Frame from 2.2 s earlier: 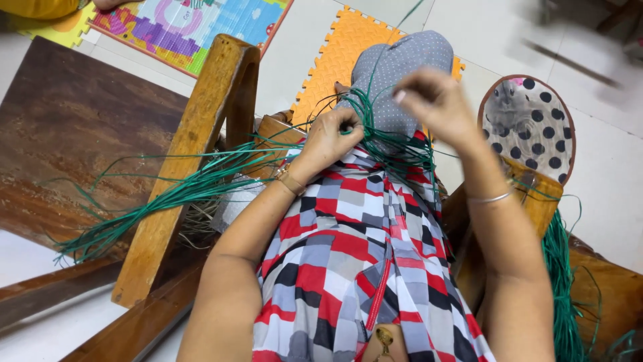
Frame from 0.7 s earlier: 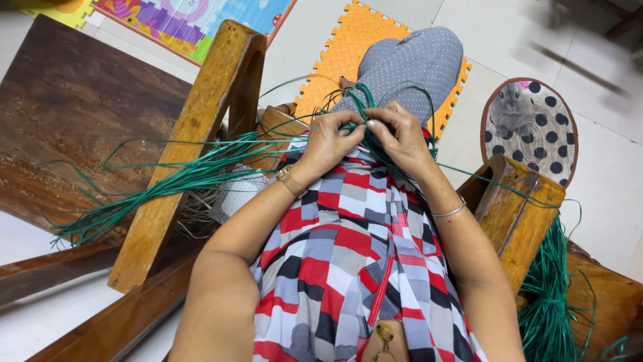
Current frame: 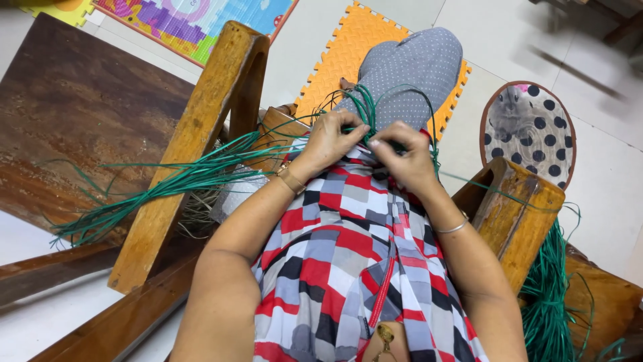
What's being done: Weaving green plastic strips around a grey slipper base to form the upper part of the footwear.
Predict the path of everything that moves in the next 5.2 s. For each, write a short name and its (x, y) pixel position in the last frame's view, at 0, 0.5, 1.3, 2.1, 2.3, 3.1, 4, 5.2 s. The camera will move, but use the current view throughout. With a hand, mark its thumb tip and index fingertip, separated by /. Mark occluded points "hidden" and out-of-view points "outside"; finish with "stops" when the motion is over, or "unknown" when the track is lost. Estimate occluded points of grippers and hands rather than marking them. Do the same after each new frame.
left hand: (364, 130)/(363, 130) (362, 126)/(361, 129) (367, 115)/(362, 123) unknown
right hand: (373, 144)/(370, 143) (505, 102)/(530, 86) (379, 159)/(389, 152) (385, 163)/(391, 159) (389, 161)/(391, 157) (400, 138)/(390, 114) (378, 132)/(374, 122) (377, 132)/(370, 125)

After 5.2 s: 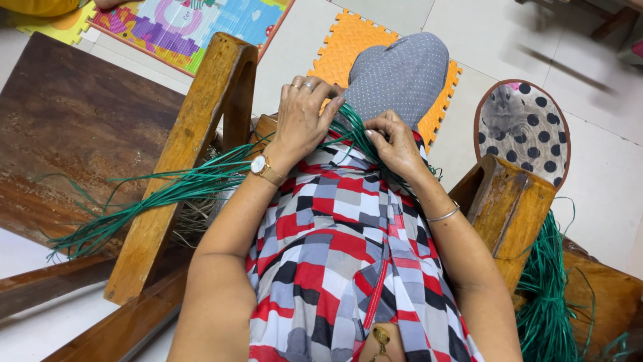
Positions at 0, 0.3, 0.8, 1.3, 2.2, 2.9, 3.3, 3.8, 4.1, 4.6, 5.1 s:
single green plastic strip: hidden hidden hidden hidden (261, 150) (420, 66) (399, 95) (371, 132) (369, 129) (363, 127) (361, 125)
left hand: (343, 99)/(335, 99) (328, 106)/(322, 105) (242, 136)/(239, 132) (257, 147)/(255, 142) (243, 132)/(258, 155) (254, 156)/(239, 177) (233, 150)/(232, 152) (342, 129)/(350, 92) (360, 129)/(362, 131) (345, 130)/(343, 128) (354, 131)/(355, 132)
right hand: (370, 135)/(363, 129) (372, 133)/(365, 125) (365, 120)/(359, 115) (280, 163)/(274, 158) (263, 156)/(270, 150) (504, 11)/(482, 27) unknown

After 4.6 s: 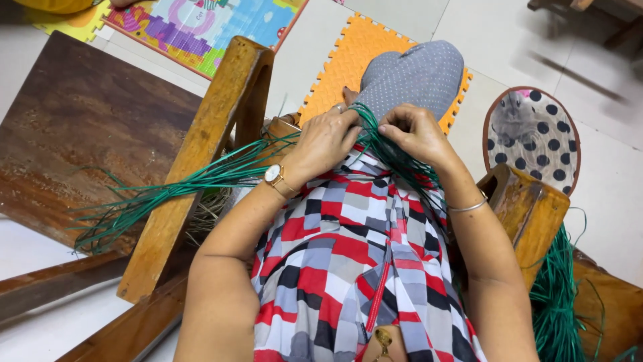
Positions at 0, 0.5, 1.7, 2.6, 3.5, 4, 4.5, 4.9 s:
left hand: (356, 129)/(355, 127) (366, 130)/(366, 131) (365, 132)/(367, 128) (372, 140)/(368, 137) (366, 134)/(364, 135) (362, 132)/(367, 134) (368, 133)/(368, 133) (369, 136)/(368, 136)
right hand: (384, 132)/(383, 129) (381, 130)/(381, 128) (382, 131)/(383, 128) (363, 121)/(364, 117) (373, 128)/(377, 121) (379, 153)/(378, 149) (378, 147)/(384, 144) (378, 126)/(378, 129)

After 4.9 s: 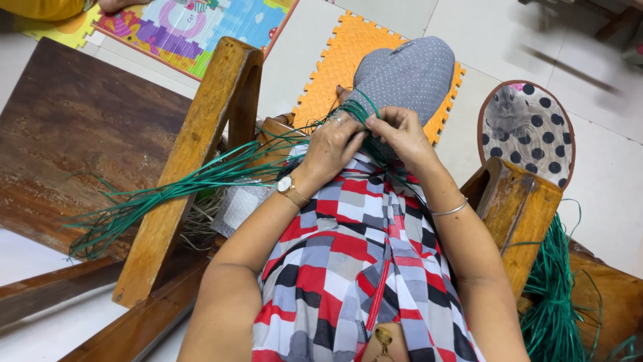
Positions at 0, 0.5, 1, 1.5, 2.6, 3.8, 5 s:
left hand: (363, 133)/(361, 133) (360, 130)/(357, 132) (360, 132)/(357, 134) (358, 118)/(355, 124) (361, 130)/(352, 128) outside/(301, 3) (374, 135)/(364, 132)
right hand: (371, 123)/(371, 125) (375, 131)/(377, 125) (368, 150)/(372, 147) (516, 115)/(618, 71) (361, 153)/(366, 139) (376, 150)/(379, 156) (381, 134)/(377, 126)

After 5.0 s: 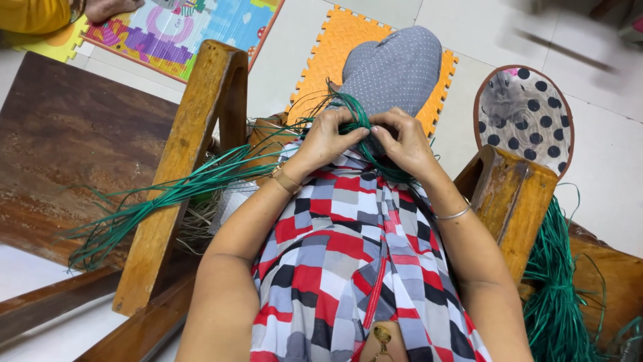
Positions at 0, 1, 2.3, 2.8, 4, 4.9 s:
left hand: (366, 133)/(357, 130) (359, 119)/(354, 127) (300, 58)/(306, 81) (258, 75)/(258, 72) (351, 127)/(347, 127) (358, 137)/(355, 135)

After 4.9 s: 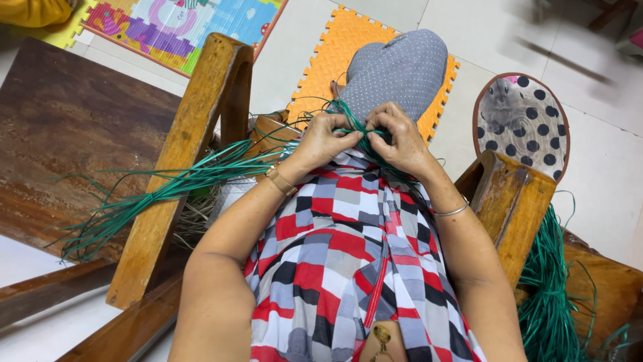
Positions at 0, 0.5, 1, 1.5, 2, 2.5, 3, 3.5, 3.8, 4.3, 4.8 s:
partly woven bunch of green plastic strips: (363, 133) (362, 130) (354, 125) (354, 122) (356, 117) stops
left hand: (360, 137)/(358, 135) (359, 133)/(356, 132) (354, 132)/(353, 134) (354, 130)/(353, 132) (359, 124)/(360, 125) (355, 115)/(359, 110) (358, 117)/(357, 109) (360, 120)/(361, 113) (357, 121)/(360, 116) (359, 123)/(360, 117) (360, 126)/(362, 120)
right hand: (369, 136)/(369, 133) (368, 132)/(365, 125) (360, 131)/(357, 125) (359, 124)/(358, 120) (362, 116)/(361, 112) (362, 137)/(362, 135) (372, 134)/(375, 132) (366, 132)/(371, 131) (370, 137)/(371, 132) (364, 105)/(370, 102) (362, 107)/(366, 106)

